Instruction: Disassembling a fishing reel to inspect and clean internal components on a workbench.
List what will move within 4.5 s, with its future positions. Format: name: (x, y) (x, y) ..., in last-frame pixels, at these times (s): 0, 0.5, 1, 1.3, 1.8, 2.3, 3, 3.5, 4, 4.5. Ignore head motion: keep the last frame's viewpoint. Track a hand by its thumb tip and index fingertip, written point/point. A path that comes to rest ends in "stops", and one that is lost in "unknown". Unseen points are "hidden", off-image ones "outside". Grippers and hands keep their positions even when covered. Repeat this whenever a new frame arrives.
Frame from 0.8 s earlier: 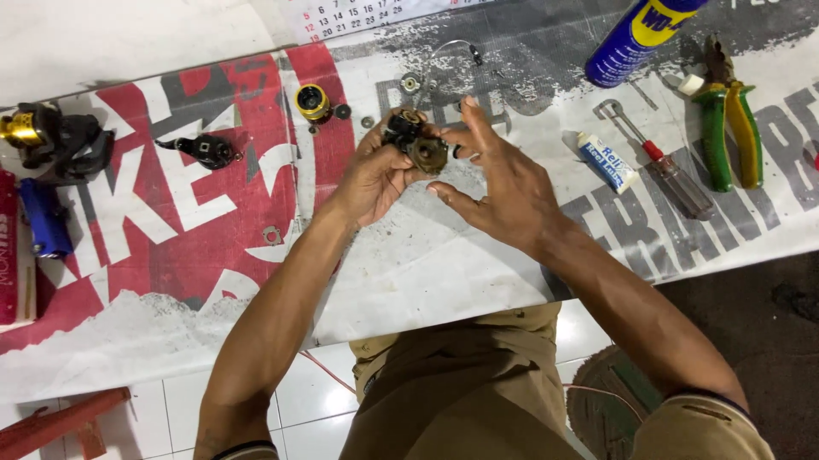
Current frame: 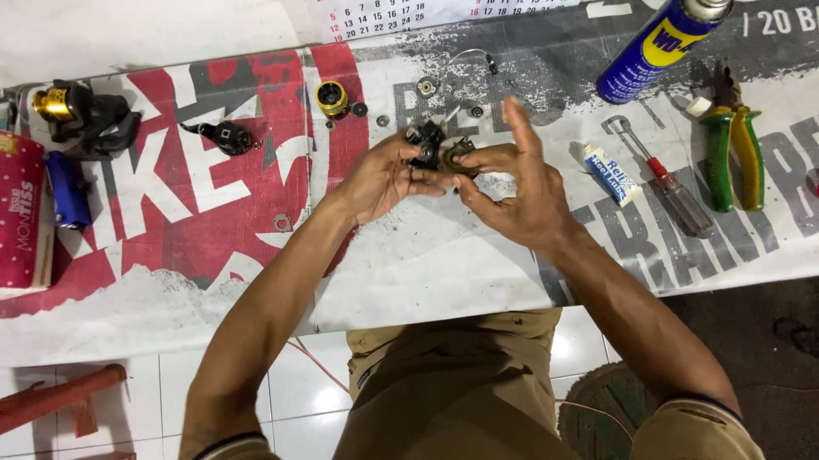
black fishing reel body: (425, 143) (405, 183) (401, 182) (399, 181) (408, 197) stops
round greasy reel clutch assembly: (457, 156) (424, 105) (408, 128) (405, 138) (397, 156) (395, 151) (389, 154) (388, 148) (394, 158) (386, 162)
left hand: (418, 154)/(443, 135) (400, 185)/(411, 163) (398, 189)/(399, 158) (397, 193)/(391, 158) (400, 186)/(398, 121) (395, 181)/(387, 126) (388, 202)/(381, 124) (406, 186)/(385, 114) (400, 190)/(388, 126) (389, 185)/(392, 145)
right hand: (462, 178)/(516, 100) (431, 123)/(489, 41) (415, 145)/(456, 66) (413, 162)/(446, 83) (416, 183)/(428, 108) (414, 192)/(398, 147) (414, 208)/(394, 170) (414, 198)/(394, 143) (412, 199)/(389, 163) (414, 203)/(390, 169)

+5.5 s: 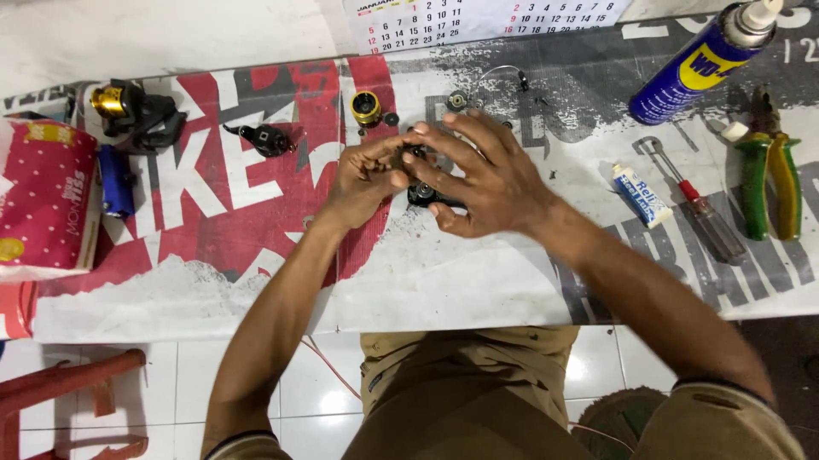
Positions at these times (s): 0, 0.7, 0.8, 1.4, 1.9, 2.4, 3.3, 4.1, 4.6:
round greasy reel clutch assembly: (409, 158) (304, 133) (314, 134) (379, 142) (444, 149) (471, 162) (455, 166) (450, 159) (455, 156)
left hand: (406, 179)/(412, 140) (286, 115)/(311, 100) (270, 109)/(286, 114) (280, 96)/(296, 104) (426, 153)/(450, 115) (459, 176)/(478, 170) (446, 190)/(456, 150) (442, 167)/(460, 142) (415, 187)/(468, 159)
right hand: (429, 206)/(408, 165) (303, 143)/(316, 136) (275, 132)/(284, 121) (303, 106)/(284, 85) (468, 169)/(452, 143) (478, 185)/(484, 166) (466, 184)/(465, 167) (456, 183)/(453, 159) (465, 177)/(455, 174)

